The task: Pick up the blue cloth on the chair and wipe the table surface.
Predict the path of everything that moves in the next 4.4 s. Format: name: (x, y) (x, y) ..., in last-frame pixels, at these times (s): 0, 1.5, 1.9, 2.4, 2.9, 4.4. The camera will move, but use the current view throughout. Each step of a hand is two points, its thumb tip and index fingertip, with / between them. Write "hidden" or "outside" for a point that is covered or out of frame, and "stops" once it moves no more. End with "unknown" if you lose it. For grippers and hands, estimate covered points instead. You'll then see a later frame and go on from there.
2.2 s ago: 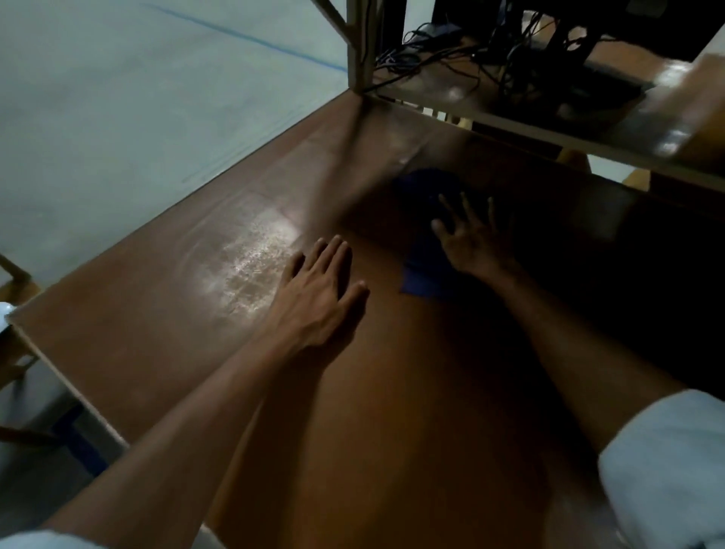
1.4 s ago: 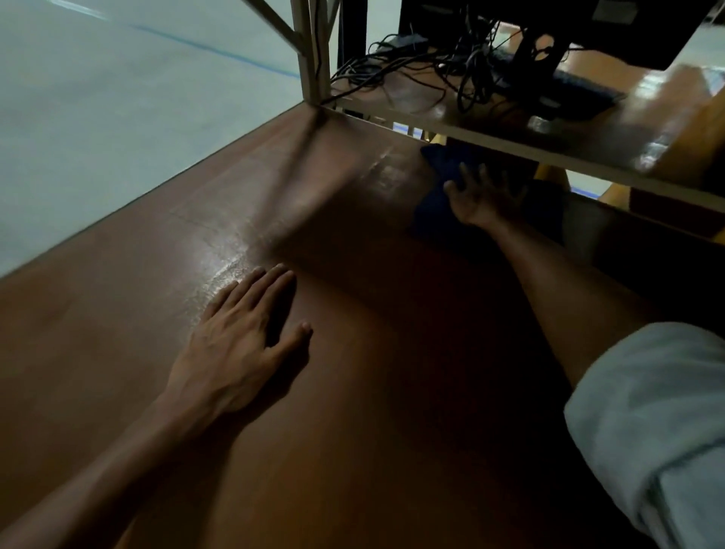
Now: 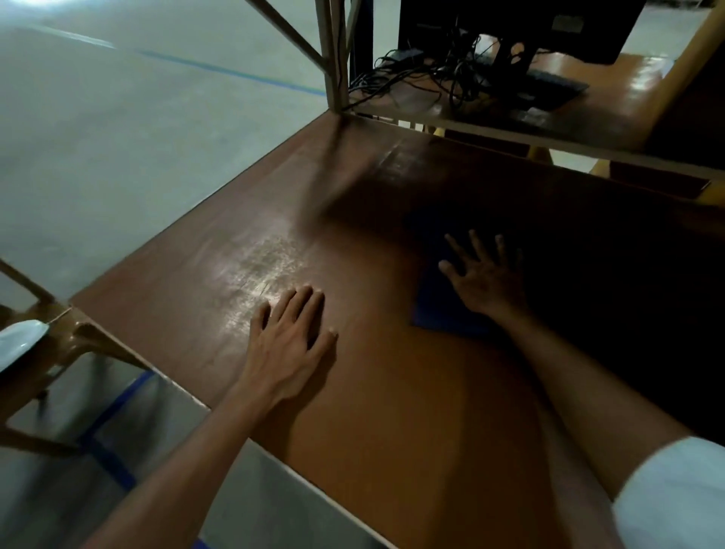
blue cloth: (464, 277) (556, 499) (614, 492) (574, 523) (617, 352) (602, 195)
left hand: (333, 325)/(319, 288) (364, 377)/(361, 343) (394, 401)/(380, 354) (393, 400)/(379, 356) (505, 350)/(472, 308) (526, 297)/(498, 257)
right hand: (442, 260)/(450, 234) (495, 474)/(502, 403) (540, 461)/(561, 401) (522, 517)/(503, 447) (604, 329)/(603, 292) (584, 189)/(589, 179)

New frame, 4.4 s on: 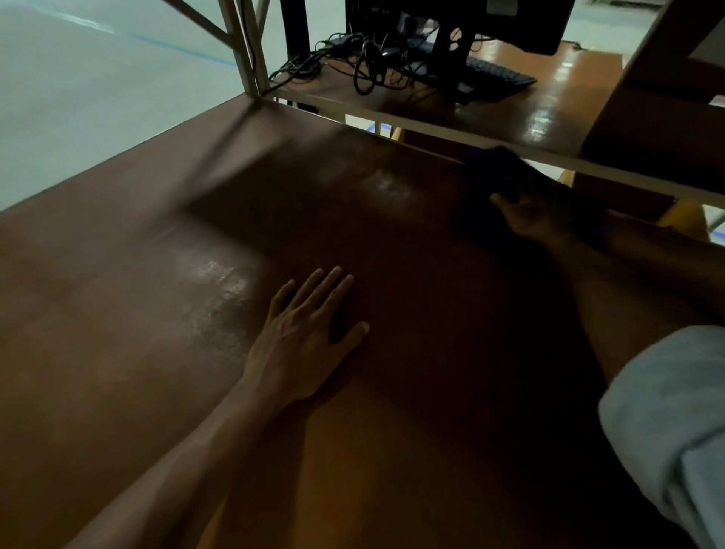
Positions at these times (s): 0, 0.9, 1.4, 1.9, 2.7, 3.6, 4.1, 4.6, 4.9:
blue cloth: (519, 201) (537, 417) (497, 472) outside outside outside outside (650, 536) (618, 383)
left hand: (363, 322)/(350, 270) (364, 329)/(348, 277) (261, 500)/(252, 412) (218, 491)/(218, 420) outside outside/(313, 539) outside/(386, 515) (509, 503)/(468, 407) (520, 493)/(485, 402)
right hand: (494, 194)/(510, 183) (500, 393)/(504, 337) (461, 451)/(469, 382) outside/(383, 463) outside outside outside/(677, 526) (594, 502)/(584, 419) (583, 368)/(572, 313)

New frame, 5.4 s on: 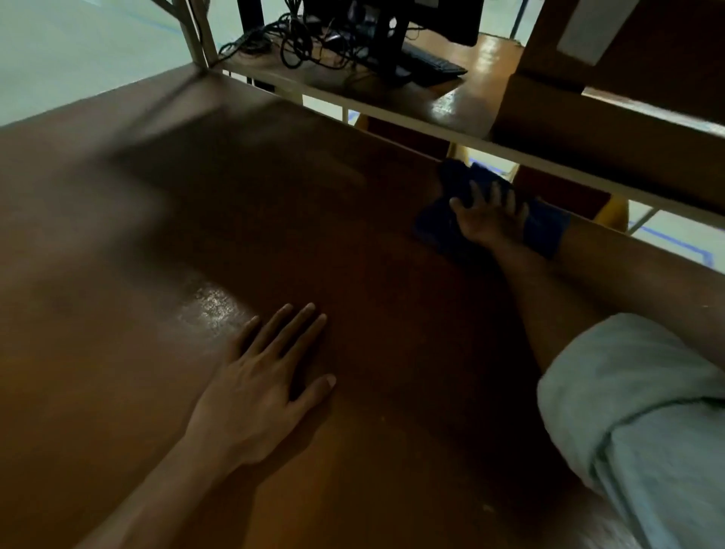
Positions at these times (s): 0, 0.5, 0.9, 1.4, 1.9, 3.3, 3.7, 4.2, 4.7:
blue cloth: (485, 215) (491, 237) (508, 360) outside outside outside outside outside outside
left hand: (327, 372)/(321, 310) (328, 373)/(324, 313) (329, 373)/(320, 315) (205, 484)/(216, 419) (146, 519)/(172, 442) (539, 504)/(543, 413) (636, 444)/(624, 371) (701, 383)/(694, 332) (711, 379)/(702, 334)
right hand: (453, 200)/(474, 186) (458, 227)/(466, 204) (475, 342)/(487, 299) (322, 528)/(352, 439) outside (711, 542)/outside outside outside outside

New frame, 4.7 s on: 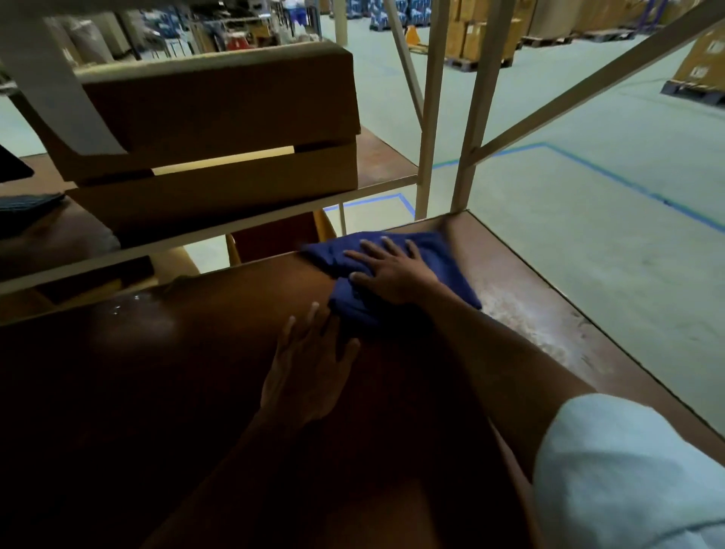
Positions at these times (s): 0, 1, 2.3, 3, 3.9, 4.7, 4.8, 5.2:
blue cloth: (391, 277) (562, 364) outside outside outside hidden hidden hidden
left hand: (354, 338)/(343, 302) (372, 344)/(354, 303) outside outside/(486, 518) outside unknown
right hand: (354, 270)/(353, 246) (512, 343)/(516, 305) outside outside outside unknown

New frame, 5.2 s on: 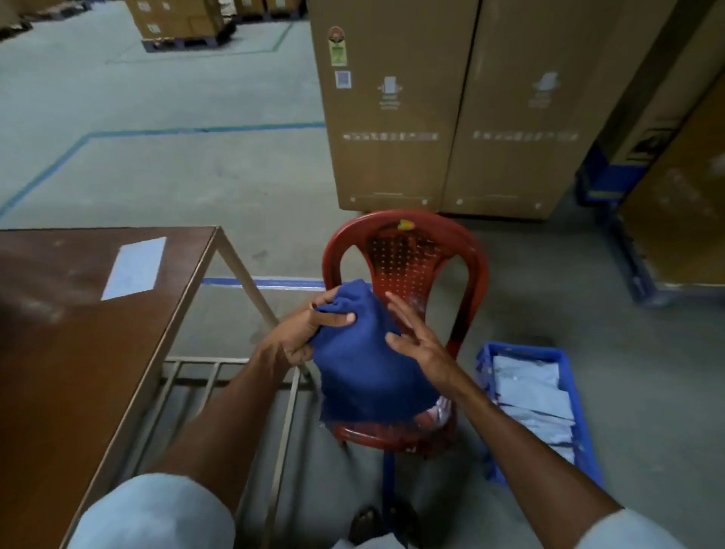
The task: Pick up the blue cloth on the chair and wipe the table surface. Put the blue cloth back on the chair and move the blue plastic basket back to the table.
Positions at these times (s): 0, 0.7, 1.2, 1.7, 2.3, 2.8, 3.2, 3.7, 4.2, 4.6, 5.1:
blue cloth: (368, 357) (393, 379) (396, 378) (394, 379) (394, 379) (394, 379) (394, 379) (394, 379) (394, 379) (394, 379) hidden
blue plastic basket of white packages: (537, 412) (537, 412) (537, 412) (537, 412) (549, 409) (527, 414) (526, 419) (540, 427) (618, 364) (657, 324) (544, 493)
left hand: (355, 322)/(363, 304) (377, 378)/(386, 354) (387, 414)/(385, 385) (433, 400)/(430, 383) (543, 463)/(528, 447) (513, 422)/(494, 402) (495, 415)/(490, 387) (501, 420)/(496, 388) (568, 350)/(561, 300) (641, 341)/(617, 256) outside
right hand: (384, 341)/(385, 300) (412, 390)/(406, 354) (399, 407)/(400, 385) (468, 400)/(467, 401) (603, 479)/(600, 470) (577, 425)/(590, 413) (577, 421)/(585, 405) (596, 426)/(601, 403) outside outside outside/(710, 383)

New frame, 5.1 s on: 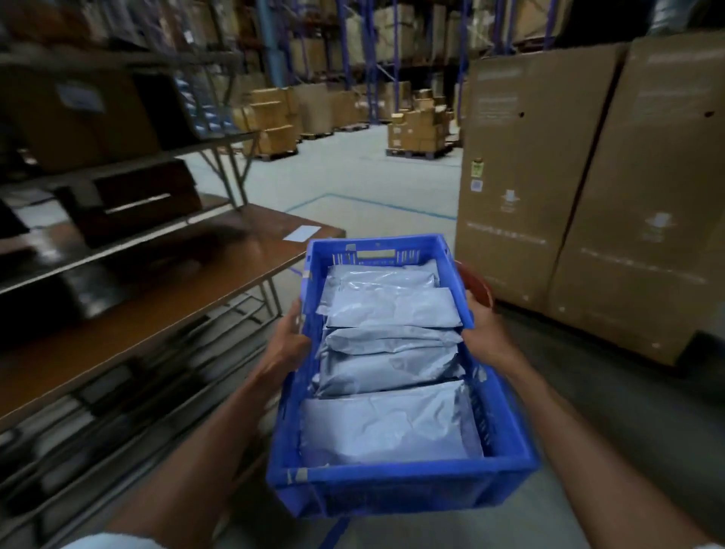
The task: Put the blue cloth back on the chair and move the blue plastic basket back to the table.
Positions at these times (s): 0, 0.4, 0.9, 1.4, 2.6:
blue plastic basket of white packages: (393, 362) (189, 402) outside outside outside
left hand: (306, 348)/(316, 302) outside outside outside outside
right hand: (466, 334)/(457, 297) (239, 345)/(229, 308) outside outside outside

